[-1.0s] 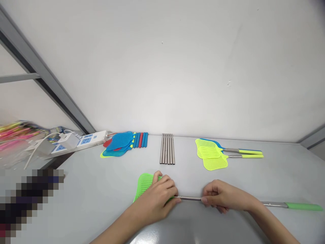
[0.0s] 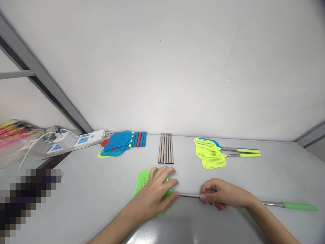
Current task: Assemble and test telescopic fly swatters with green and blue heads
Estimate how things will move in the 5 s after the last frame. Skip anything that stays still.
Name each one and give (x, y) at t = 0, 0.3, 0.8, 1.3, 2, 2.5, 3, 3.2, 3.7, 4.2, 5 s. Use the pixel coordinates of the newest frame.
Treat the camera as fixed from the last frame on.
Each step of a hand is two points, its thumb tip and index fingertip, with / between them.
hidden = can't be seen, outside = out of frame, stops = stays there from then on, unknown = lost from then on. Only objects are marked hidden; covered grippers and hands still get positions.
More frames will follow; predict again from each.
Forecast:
green telescopic fly swatter: (211, 197) (211, 192) (212, 196) (214, 203) (216, 205) (215, 206) (214, 206) (214, 206) (207, 196) (199, 183) (198, 189)
left hand: (175, 192)/(178, 187) (163, 170)/(160, 160) (164, 173)/(158, 167) (165, 174)/(159, 168) (169, 177)/(160, 170) (169, 176)/(162, 170) (174, 184)/(173, 166) (179, 197)/(187, 184) (172, 186)/(174, 192) (166, 177)/(167, 182) (176, 191)/(170, 199)
right hand: (201, 198)/(208, 206) (201, 191)/(209, 200) (200, 193)/(206, 206) (201, 198)/(210, 210) (201, 202)/(210, 214) (199, 199)/(208, 214) (196, 197)/(202, 213) (196, 197)/(201, 213) (197, 192)/(200, 203) (208, 183)/(213, 192) (207, 179)/(208, 189)

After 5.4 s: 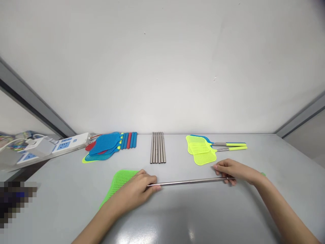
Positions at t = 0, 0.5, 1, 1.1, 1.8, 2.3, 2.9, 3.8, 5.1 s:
green telescopic fly swatter: (185, 182) (180, 182) (183, 184) (183, 184) (186, 184) (184, 184) (188, 186) (189, 189) (186, 191)
left hand: (161, 187)/(152, 195) (157, 184)/(149, 195) (160, 185)/(154, 194) (161, 186)/(155, 195) (160, 185)/(151, 197) (160, 185)/(151, 196) (161, 187)/(155, 198) (161, 188)/(156, 199) (162, 190)/(154, 205)
right hand: (211, 166)/(219, 175) (213, 179)/(219, 186) (204, 183)/(209, 191) (203, 184)/(207, 192) (208, 175)/(214, 184) (210, 179)/(215, 188) (210, 184)/(220, 195) (210, 188)/(222, 197) (206, 192)/(214, 200)

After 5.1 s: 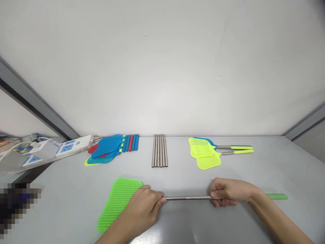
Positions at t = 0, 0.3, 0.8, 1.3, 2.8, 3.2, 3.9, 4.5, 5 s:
green telescopic fly swatter: (189, 198) (188, 195) (188, 197) (190, 202) (193, 213) (194, 214) (194, 212) (194, 210) (190, 206)
left hand: (164, 197)/(156, 212) (164, 194)/(157, 208) (165, 194)/(156, 205) (168, 202)/(159, 210) (178, 214)/(168, 219) (180, 217)/(170, 221) (179, 213)/(167, 220) (179, 211)/(168, 219) (175, 208)/(165, 218)
right hand: (210, 199)/(219, 208) (208, 195)/(218, 209) (199, 199)/(205, 208) (196, 202)/(203, 214) (197, 213)/(208, 229) (198, 214)/(207, 229) (194, 214)/(198, 223) (196, 215)/(201, 223) (206, 213)/(211, 217)

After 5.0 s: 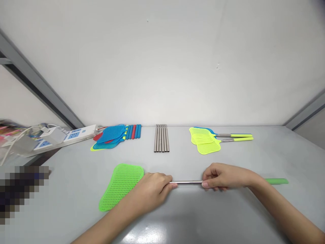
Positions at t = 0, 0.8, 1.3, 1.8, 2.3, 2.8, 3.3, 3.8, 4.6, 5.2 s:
green telescopic fly swatter: (190, 182) (185, 188) (185, 190) (186, 191) (186, 193) (187, 191) (189, 185) (195, 178) (195, 180) (195, 181)
left hand: (176, 183)/(166, 193) (175, 191)/(171, 198) (174, 192)/(171, 198) (174, 193)/(172, 199) (175, 198)/(174, 202) (178, 192)/(173, 201) (176, 186)/(167, 194) (172, 180)/(161, 189) (171, 183)/(162, 192) (172, 183)/(163, 192)
right hand: (204, 187)/(210, 193) (202, 190)/(210, 200) (200, 193)/(205, 202) (199, 195)/(204, 204) (198, 197)/(206, 206) (198, 194)/(207, 204) (198, 186)/(215, 187) (209, 179)/(222, 184) (207, 178)/(214, 188) (205, 180)/(214, 191)

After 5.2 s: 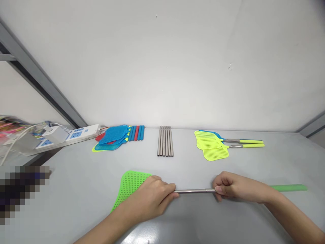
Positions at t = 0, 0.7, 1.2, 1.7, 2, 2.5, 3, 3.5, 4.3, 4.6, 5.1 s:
green telescopic fly swatter: (201, 190) (201, 191) (202, 192) (202, 192) (203, 191) (202, 194) (203, 200) (202, 204) (200, 196) (201, 193) (207, 181)
left hand: (176, 192)/(167, 201) (177, 193)/(167, 203) (177, 193)/(166, 202) (178, 193)/(167, 201) (178, 194)/(168, 200) (177, 196)/(168, 202) (178, 202)/(170, 206) (182, 205)/(173, 209) (184, 198)/(173, 205) (182, 195)/(173, 200) (168, 176)/(170, 168)
right hand: (213, 191)/(222, 204) (213, 190)/(219, 204) (213, 190)/(219, 204) (213, 190)/(219, 205) (212, 190)/(219, 205) (209, 191)/(219, 205) (209, 198)/(220, 212) (207, 202)/(218, 217) (207, 194)/(213, 212) (208, 197)/(220, 207) (213, 183)/(221, 195)

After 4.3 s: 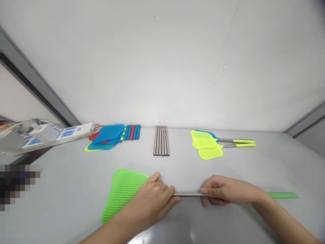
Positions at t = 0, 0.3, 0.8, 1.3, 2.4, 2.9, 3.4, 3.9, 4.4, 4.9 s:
green telescopic fly swatter: (194, 195) (195, 191) (201, 179) (201, 181) (200, 184) (200, 186) (196, 183) (198, 190) (199, 196) (200, 197)
left hand: (179, 197)/(168, 204) (176, 193)/(168, 199) (163, 175)/(165, 167) (164, 178)/(162, 184) (167, 188)/(159, 198) (166, 188)/(158, 197) (166, 189)/(158, 199) (167, 194)/(160, 206) (170, 198)/(164, 209) (173, 199)/(164, 210)
right hand: (201, 193)/(207, 209) (202, 195)/(213, 204) (207, 181)/(214, 193) (206, 183)/(211, 194) (205, 183)/(210, 192) (208, 192)/(206, 190) (205, 182)/(217, 191) (207, 191)/(215, 203) (208, 196)/(214, 209) (207, 198)/(211, 211)

